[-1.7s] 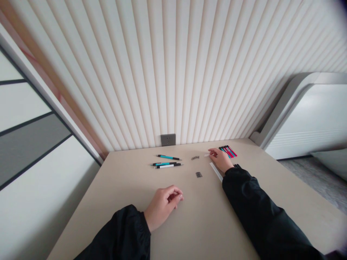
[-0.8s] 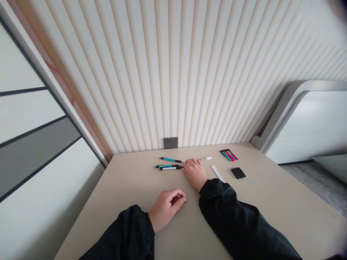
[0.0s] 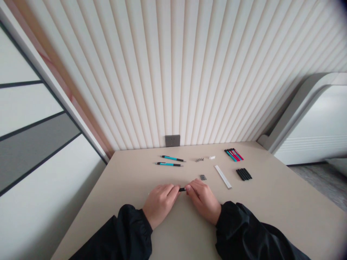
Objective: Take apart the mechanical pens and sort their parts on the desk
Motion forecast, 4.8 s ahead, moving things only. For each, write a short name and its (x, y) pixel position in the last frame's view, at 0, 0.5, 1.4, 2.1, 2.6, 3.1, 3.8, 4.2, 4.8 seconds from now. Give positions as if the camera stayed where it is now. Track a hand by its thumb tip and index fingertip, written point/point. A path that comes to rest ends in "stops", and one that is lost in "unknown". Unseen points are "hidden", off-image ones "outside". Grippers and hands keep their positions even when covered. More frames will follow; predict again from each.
right hand: (188, 187)/(188, 197) (185, 191)/(184, 193) (185, 192)/(182, 189) (188, 187)/(183, 186) (203, 164)/(202, 165) (204, 164)/(202, 161) (194, 177)/(190, 175) (186, 189)/(187, 195) (183, 195)/(182, 193)

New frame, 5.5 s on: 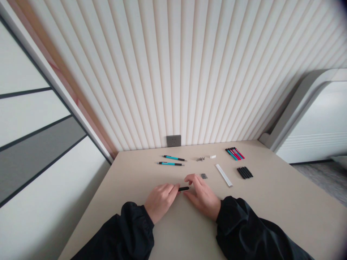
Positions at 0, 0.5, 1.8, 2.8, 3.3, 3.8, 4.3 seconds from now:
small metal pen spring: hidden hidden hidden (185, 179) (199, 171) (207, 173) (206, 174)
right hand: (186, 192)/(184, 183) (186, 190)/(185, 191) (187, 189)/(182, 187) (191, 185)/(189, 182) (203, 173)/(203, 176) (209, 174)/(210, 177) (210, 176)/(207, 176)

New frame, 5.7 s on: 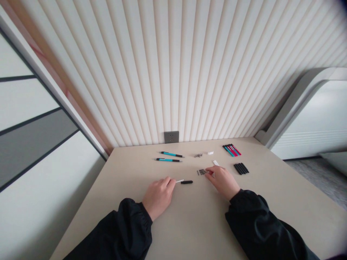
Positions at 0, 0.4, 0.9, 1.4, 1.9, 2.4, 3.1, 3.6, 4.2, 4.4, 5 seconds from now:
black pen grip section: (187, 182) (187, 182) (187, 182) (187, 182) (187, 182) (187, 182) (187, 182) (187, 182) (185, 183) (186, 186) (250, 162)
right hand: (207, 173)/(205, 172) (206, 174)/(205, 173) (206, 174)/(204, 174) (206, 174)/(203, 173) (207, 163)/(205, 162) (201, 155)/(198, 151) (200, 154)/(199, 155) (200, 154)/(199, 153) (190, 181)/(189, 182) (191, 185)/(192, 186) (251, 163)/(249, 165)

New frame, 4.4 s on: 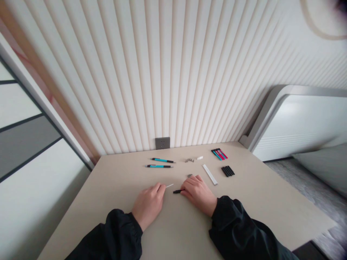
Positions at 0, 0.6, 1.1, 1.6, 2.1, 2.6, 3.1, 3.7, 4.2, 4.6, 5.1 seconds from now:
white pen barrel with black top: hidden hidden hidden hidden hidden hidden hidden (156, 185) (169, 181) (170, 184) (162, 179)
black pen grip section: (178, 191) (236, 165) (233, 168) stops
thin white pen refill: (169, 186) (170, 186) (171, 186) (173, 194) (211, 165) (210, 170) (208, 168) (212, 172) stops
left hand: (160, 192)/(164, 193) (163, 191)/(164, 194) (165, 191)/(164, 195) (168, 197)/(167, 200) (169, 195)/(171, 192) (168, 195)/(170, 196) (168, 196)/(170, 197) (159, 185)/(161, 179) (164, 184)/(166, 187) (171, 193)/(172, 195) (168, 184)/(169, 185)
right hand: (183, 190)/(184, 191) (237, 166)/(236, 168) (239, 165)/(237, 167) (178, 195)/(174, 193) (217, 172)/(217, 176) (214, 175)/(213, 172) (212, 177)/(210, 174) (171, 197)/(167, 185) (174, 183)/(173, 178) (171, 186)/(168, 183) (174, 183)/(170, 178)

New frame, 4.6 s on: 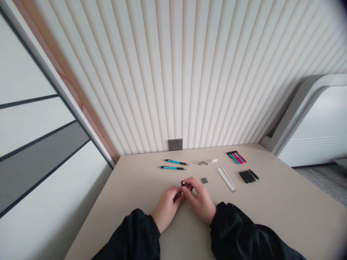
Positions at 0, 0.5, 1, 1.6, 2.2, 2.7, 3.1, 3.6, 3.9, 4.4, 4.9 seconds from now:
white pen barrel with black top: (183, 186) (175, 180) (179, 182) (180, 181) (182, 183) (183, 183) (184, 184) (183, 186) (208, 158) (243, 153) (242, 156)
left hand: (184, 195)/(186, 197) (181, 186)/(182, 186) (184, 190)/(186, 187) (185, 191)/(184, 185) (186, 193)/(186, 190) (187, 194)/(187, 191) (187, 194)/(187, 191) (188, 197)/(186, 202) (192, 202)/(195, 205) (187, 197)/(192, 197) (171, 171)/(175, 165)
right hand: (184, 189)/(181, 185) (187, 186)/(183, 180) (186, 192)/(184, 195) (200, 185)/(189, 179) (225, 157)/(222, 157) (221, 160)/(217, 154) (220, 158)/(217, 152) (187, 191)/(184, 193) (211, 163)/(209, 161) (245, 155)/(245, 157) (245, 156)/(243, 156)

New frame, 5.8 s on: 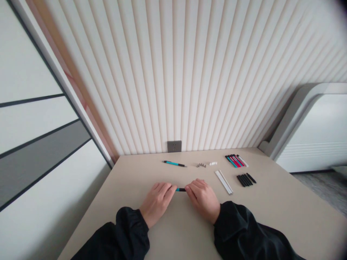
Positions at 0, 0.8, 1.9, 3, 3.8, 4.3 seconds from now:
right hand: (188, 188)/(188, 195) (190, 195)/(188, 192) (190, 193)/(189, 194) (205, 171)/(199, 166) (199, 175)/(195, 173) (189, 192)/(188, 198)

